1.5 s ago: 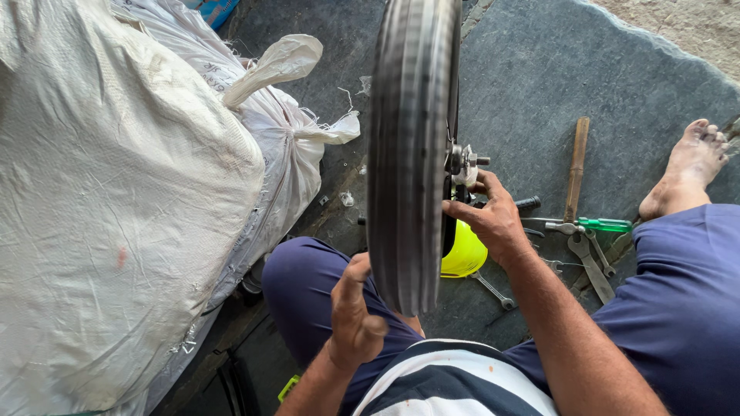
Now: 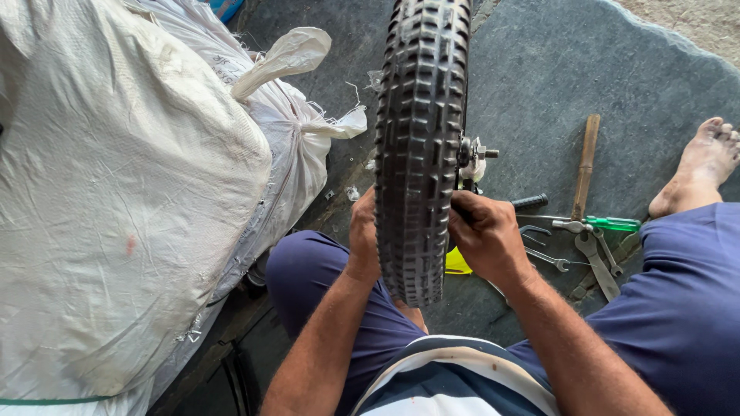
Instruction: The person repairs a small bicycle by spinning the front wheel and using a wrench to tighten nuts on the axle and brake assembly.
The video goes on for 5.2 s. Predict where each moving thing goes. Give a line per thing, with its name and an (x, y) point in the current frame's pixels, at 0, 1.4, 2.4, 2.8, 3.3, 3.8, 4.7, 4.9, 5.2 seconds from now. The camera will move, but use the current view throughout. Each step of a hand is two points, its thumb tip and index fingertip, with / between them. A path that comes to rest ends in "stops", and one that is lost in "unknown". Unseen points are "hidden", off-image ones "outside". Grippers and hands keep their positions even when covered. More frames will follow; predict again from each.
left hand: (406, 204)/(413, 196) (413, 246)/(416, 228) (402, 219)/(423, 203) (413, 238)/(427, 215) (438, 235)/(432, 216) (417, 241)/(424, 225) (381, 188)/(402, 198) stops
right hand: (442, 210)/(436, 202) (447, 289)/(445, 232) (463, 249)/(456, 213) (463, 250)/(457, 213) (461, 254)/(454, 214) (456, 252)/(447, 226) (455, 224)/(457, 200) (438, 219)/(440, 196) (439, 222)/(434, 203)

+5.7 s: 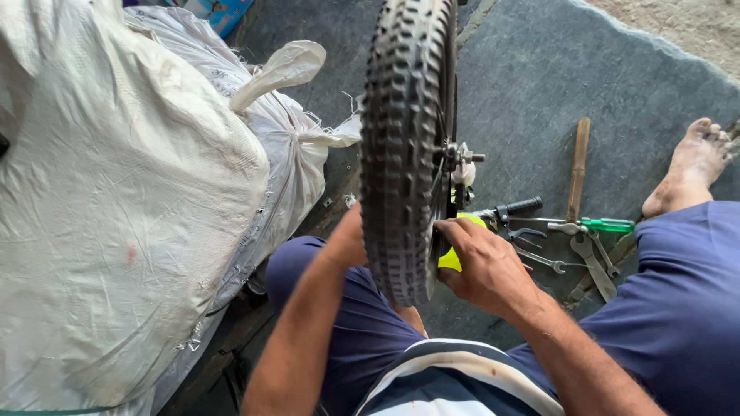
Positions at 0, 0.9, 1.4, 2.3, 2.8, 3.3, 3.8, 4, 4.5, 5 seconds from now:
small bicycle with black front wheel: (409, 155) (405, 155) (400, 155) (406, 158) (419, 156) (422, 156) (421, 156) (424, 156) (437, 152) (535, 118)
left hand: (414, 233)/(422, 212) (389, 218)/(410, 209) (398, 220)/(406, 210) (348, 232)/(366, 225) (343, 113)/(370, 80) (348, 230)/(385, 211) (321, 116)/(391, 83) (339, 230)/(382, 207) (403, 177)/(406, 163) (470, 169)/(458, 142)
right hand: (440, 273)/(438, 222) (437, 264)/(431, 233) (426, 228)/(430, 213) (449, 200)/(479, 172) (446, 203)/(465, 177) (448, 205)/(475, 174) (451, 204)/(478, 172) (452, 204)/(477, 173) (459, 189)/(476, 166) (513, 158)/(523, 149)

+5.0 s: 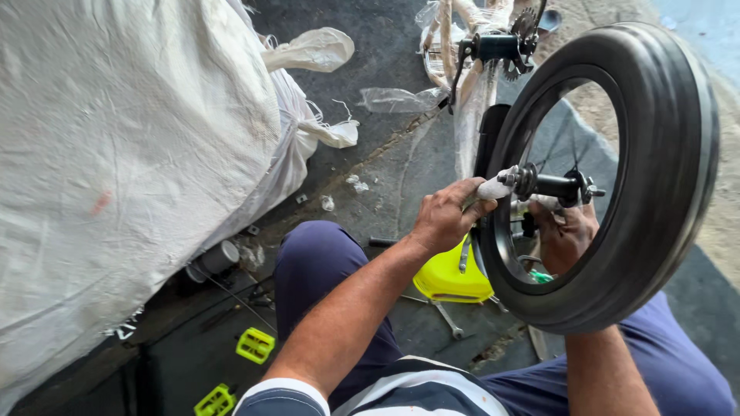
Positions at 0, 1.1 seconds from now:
small bicycle with black front wheel: (561, 183) (574, 175)
left hand: (493, 207)/(482, 180) (490, 224)/(481, 172)
right hand: (531, 209)/(536, 204) (623, 261)/(650, 242)

